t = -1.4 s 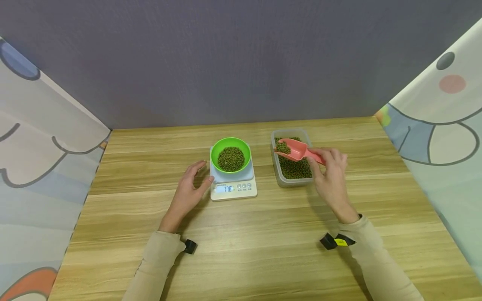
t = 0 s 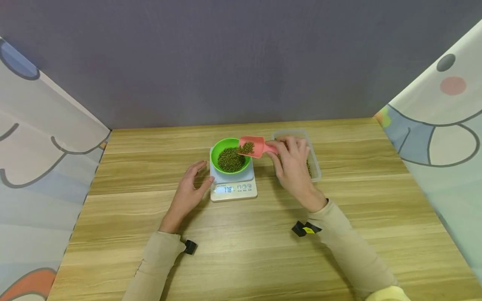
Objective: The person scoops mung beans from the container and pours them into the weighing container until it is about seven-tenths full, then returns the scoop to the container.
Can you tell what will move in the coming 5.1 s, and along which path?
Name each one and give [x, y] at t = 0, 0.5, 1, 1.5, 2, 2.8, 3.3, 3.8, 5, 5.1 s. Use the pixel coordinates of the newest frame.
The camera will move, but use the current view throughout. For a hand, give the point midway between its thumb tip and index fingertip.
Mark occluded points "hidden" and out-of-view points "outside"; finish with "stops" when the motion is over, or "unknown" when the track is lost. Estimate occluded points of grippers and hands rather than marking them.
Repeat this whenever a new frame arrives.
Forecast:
pink plastic scoop: [260, 147] [258, 148] [258, 149] [258, 151] [270, 149] [305, 156] [304, 163] [303, 164] [299, 160] [299, 159]
right hand: [267, 149] [264, 149] [263, 151] [264, 154] [280, 150] [316, 161] [314, 167] [311, 168] [304, 163] [304, 163]

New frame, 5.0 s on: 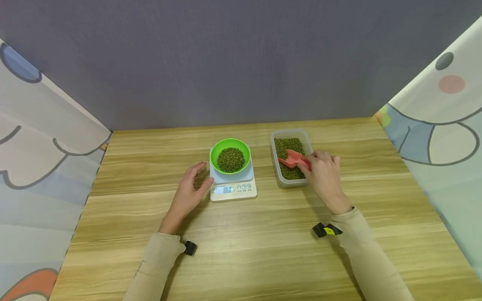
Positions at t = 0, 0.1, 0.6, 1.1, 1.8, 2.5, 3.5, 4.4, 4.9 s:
pink plastic scoop: [298, 160] [298, 159] [297, 158] [296, 158] [299, 158] [300, 156] [296, 150] [262, 151] [259, 150]
right hand: [303, 163] [303, 163] [302, 162] [301, 162] [305, 164] [307, 164] [304, 156] [270, 155] [264, 154]

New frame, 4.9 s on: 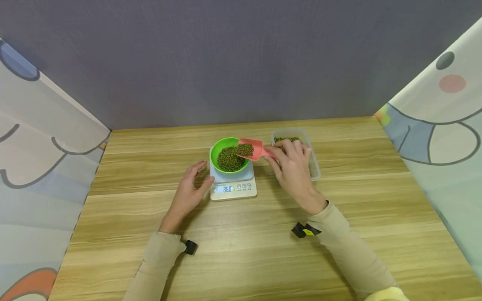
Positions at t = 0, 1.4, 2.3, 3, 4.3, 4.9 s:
pink plastic scoop: [259, 150] [256, 150] [273, 148] [300, 153] [305, 163] [306, 166]
right hand: [265, 154] [262, 151] [284, 153] [311, 160] [313, 167] [315, 169]

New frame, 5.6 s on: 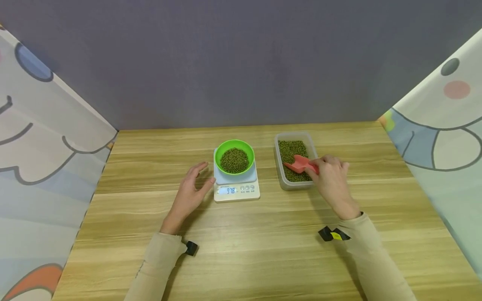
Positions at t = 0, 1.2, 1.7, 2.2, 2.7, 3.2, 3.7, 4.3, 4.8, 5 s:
pink plastic scoop: [304, 165] [300, 161] [300, 160] [301, 158] [302, 157] [303, 157] [306, 154] [290, 151] [268, 152] [265, 152]
right hand: [310, 168] [306, 166] [306, 166] [308, 165] [310, 165] [311, 165] [315, 162] [299, 159] [277, 158] [272, 157]

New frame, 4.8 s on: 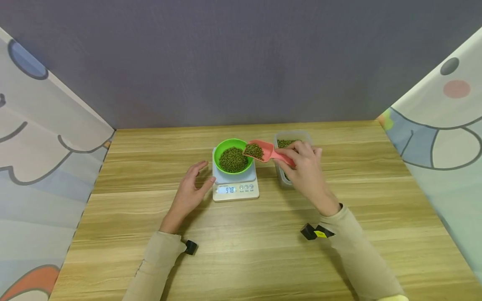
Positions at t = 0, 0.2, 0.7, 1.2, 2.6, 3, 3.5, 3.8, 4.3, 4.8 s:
pink plastic scoop: [267, 151] [265, 151] [262, 150] [261, 150] [272, 152] [289, 153] [307, 156] [307, 162] [303, 164] [301, 162]
right hand: [276, 157] [272, 157] [267, 154] [267, 152] [280, 155] [300, 158] [318, 163] [317, 166] [313, 167] [310, 165]

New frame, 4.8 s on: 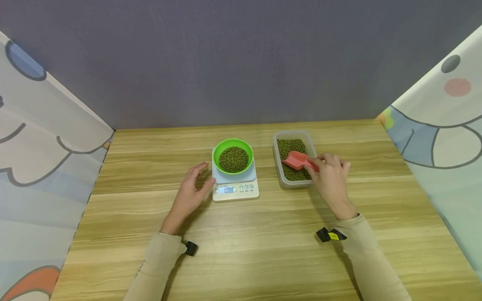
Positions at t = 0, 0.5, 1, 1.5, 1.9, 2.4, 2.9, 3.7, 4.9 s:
pink plastic scoop: [301, 161] [300, 159] [298, 158] [297, 157] [296, 156] [298, 156] [300, 155] [302, 155] [277, 148]
left hand: [208, 173] [209, 173] [209, 173] [209, 173] [209, 173] [208, 173] [208, 173] [208, 172] [208, 163]
right hand: [310, 164] [308, 163] [305, 162] [304, 160] [302, 160] [304, 161] [307, 162] [310, 162] [286, 156]

